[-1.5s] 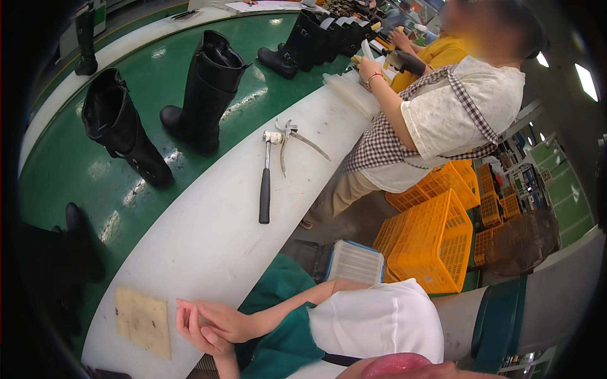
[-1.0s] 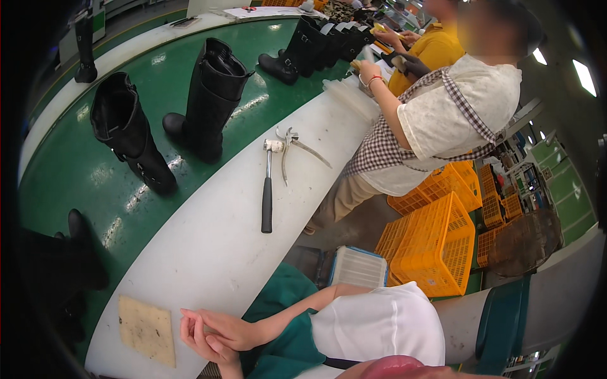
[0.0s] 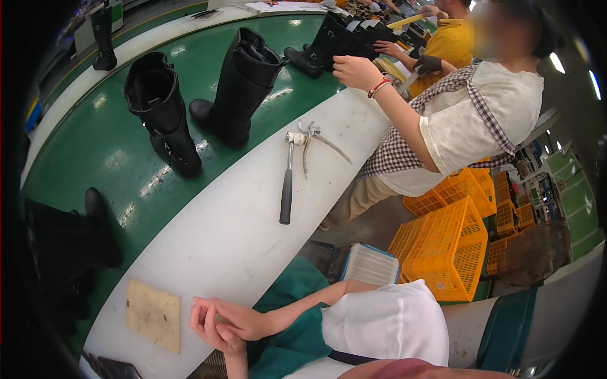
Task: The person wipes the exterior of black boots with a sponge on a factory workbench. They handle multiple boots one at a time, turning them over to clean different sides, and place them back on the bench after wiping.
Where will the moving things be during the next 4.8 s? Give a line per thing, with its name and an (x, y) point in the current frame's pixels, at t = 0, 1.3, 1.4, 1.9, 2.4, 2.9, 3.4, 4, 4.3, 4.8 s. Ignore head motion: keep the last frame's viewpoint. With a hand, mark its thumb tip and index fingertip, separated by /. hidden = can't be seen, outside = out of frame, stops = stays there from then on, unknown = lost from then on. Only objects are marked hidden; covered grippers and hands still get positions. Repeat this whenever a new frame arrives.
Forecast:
black quilted buckle boot: (68, 237) (68, 237) (68, 237) (68, 237) (68, 237) (68, 237) (68, 237) (68, 237) (99, 167) (193, 227)
left hand: (221, 327)/(208, 305) (219, 324)/(206, 304) (216, 326)/(203, 306) (209, 323)/(196, 302) (215, 325)/(204, 304) (222, 326)/(213, 306) (229, 316)/(223, 299) (225, 304)/(201, 286) (230, 298)/(207, 283) (161, 303)/(155, 267)
right hand: (217, 330)/(197, 316) (217, 324)/(196, 302) (215, 325)/(192, 304) (212, 322)/(191, 302) (217, 324)/(195, 302) (220, 323)/(200, 298) (226, 318)/(209, 284) (97, 239)/(80, 188) (111, 159)/(119, 140) (235, 198)/(209, 192)

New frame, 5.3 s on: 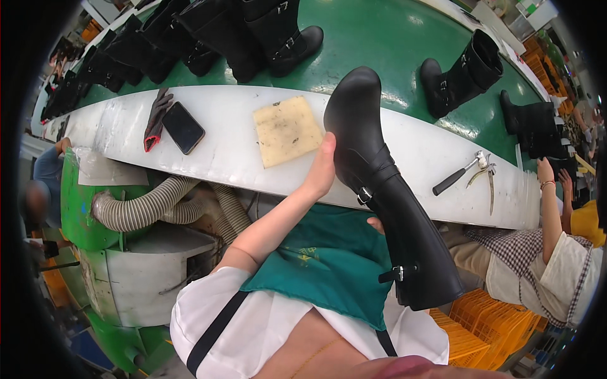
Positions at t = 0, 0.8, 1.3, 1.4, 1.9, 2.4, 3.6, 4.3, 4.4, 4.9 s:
black quilted buckle boot: (389, 199) (385, 70) (363, 84) (316, 80) (269, 128) (428, 210) (466, 65) (478, 64) stops
left hand: (328, 132)/(349, 127) (356, 114)/(386, 128) (336, 113)/(361, 121) (297, 129)/(314, 122) (290, 162)/(286, 148) (362, 204)/(351, 156) (359, 183)/(370, 157) (298, 131)/(292, 91) (280, 126)/(268, 86) (278, 136)/(265, 97)
right hand: (364, 224)/(388, 175) (430, 116)/(406, 80) (385, 82)/(366, 74) (360, 101)/(351, 89) (309, 122)/(310, 114) (440, 156)/(421, 183) (460, 84)/(475, 80) (438, 149)/(457, 126) (436, 152)/(456, 127) (434, 174)/(454, 146)

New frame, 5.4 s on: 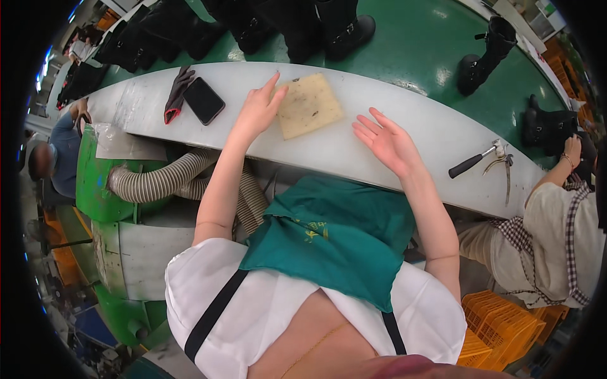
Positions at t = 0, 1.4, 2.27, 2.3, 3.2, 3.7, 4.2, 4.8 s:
yellowish square sponge: (308, 105) (450, 35) (323, 129) (318, 126) (370, 54) (463, 65) (477, 61) (462, 53)
left hand: (284, 92)/(276, 77) (296, 116)/(299, 96) (312, 128)/(332, 129) (311, 131)/(328, 130) (267, 140)/(268, 147) (270, 145)/(275, 147) (283, 146)/(286, 147) (290, 149)/(294, 151)
right hand: (380, 117)/(368, 111) (468, 45)/(468, 42) (378, 147)/(371, 135) (372, 146)/(366, 131) (379, 70)/(385, 66) (447, 69)/(450, 68) (469, 79)/(474, 74) (465, 67)/(468, 63)

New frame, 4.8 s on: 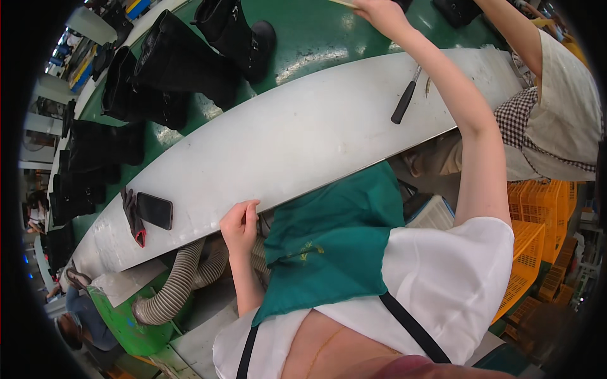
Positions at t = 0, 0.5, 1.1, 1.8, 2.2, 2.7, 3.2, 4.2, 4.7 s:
yellowish square sponge: (344, 3) (441, 13) (493, 149) (382, 7) (438, 126) (432, 44) outside (442, 33) (407, 67)
hammer and metal pliers: (414, 85) (414, 85) (419, 77) (274, 77) (234, 135) (225, 149) (223, 157) (397, 90) (383, 92)
left hand: (251, 203)/(255, 202) (371, 135)/(367, 119) (415, 83)/(404, 73) (268, 86)/(280, 76) (221, 154)/(235, 137) (214, 175)/(229, 154) (212, 184)/(227, 158) (397, 88)/(398, 87) (367, 105)/(358, 98)
right hand: (359, 13)/(359, 6) (462, 27)/(463, 20) (508, 160)/(505, 153) (398, 8)/(393, 9) (439, 81)/(432, 54) (425, 16)/(418, 17) outside (474, 34)/(456, 17) (444, 70)/(434, 51)

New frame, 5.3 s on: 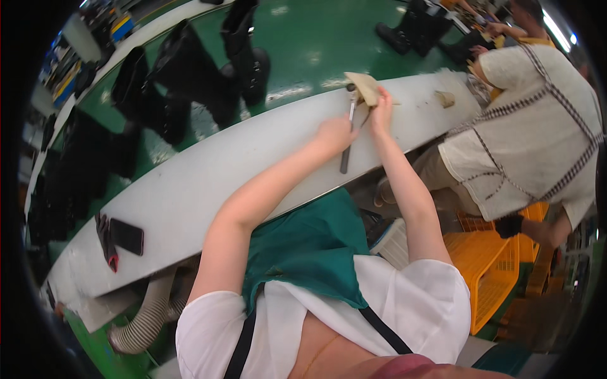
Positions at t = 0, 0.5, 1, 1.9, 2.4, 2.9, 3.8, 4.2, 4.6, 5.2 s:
black quilted buckle boot: (245, 49) (245, 49) (245, 49) (206, 65) (246, 69) (331, 140) (247, 102) (265, 94) (309, 64) (304, 40)
yellowish square sponge: (363, 88) (269, 141) (238, 166) (223, 194) (214, 191) (207, 188) stops
left hand: (358, 132)/(347, 119) (267, 194)/(270, 165) (248, 198)/(237, 168) (209, 229)/(207, 187) (221, 203)/(208, 171) (248, 159)/(250, 140) (234, 126)/(270, 120) (244, 129)/(280, 130) (259, 146)/(259, 135) (236, 166)/(239, 152)
right hand: (387, 99)/(385, 88) (288, 130)/(273, 126) (239, 86)/(254, 66) (203, 106)/(221, 78) (244, 72)/(238, 79) (329, 170)/(322, 146) (296, 120)/(279, 94) (298, 116)/(291, 93) (322, 48)/(313, 48) (276, 71)/(295, 66)

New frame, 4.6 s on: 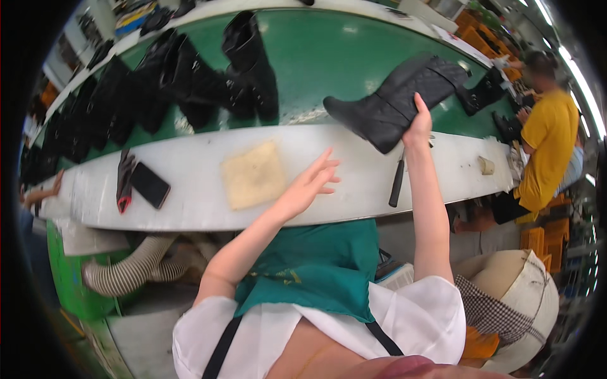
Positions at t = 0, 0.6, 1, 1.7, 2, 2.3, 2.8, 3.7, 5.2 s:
black quilted buckle boot: (398, 102) (398, 72) stops
black quilted buckle boot: (251, 63) (251, 63) (282, 59) (361, 171) (349, 203) (350, 193) (304, 92) (315, 56) (366, 50)
black quilted buckle boot: (204, 81) (204, 81) (204, 81) (204, 81) (204, 81) (204, 81) (204, 81) (204, 81) (248, 126)
left hand: (329, 167)/(329, 151) (295, 172)/(302, 159) (288, 173)/(291, 158) (279, 145)/(294, 140) (289, 164)/(296, 149) (297, 158)/(296, 145) (291, 117)/(320, 124) (316, 57)/(315, 63) (243, 142)/(250, 124)
right hand: (418, 94)/(408, 88) (364, 92)/(380, 92) (274, 68)/(291, 58) (373, 195)/(369, 169) (341, 234)/(359, 198) (343, 224)/(357, 190) (354, 169)/(355, 141) (326, 186)/(327, 160) (358, 123)/(346, 114)

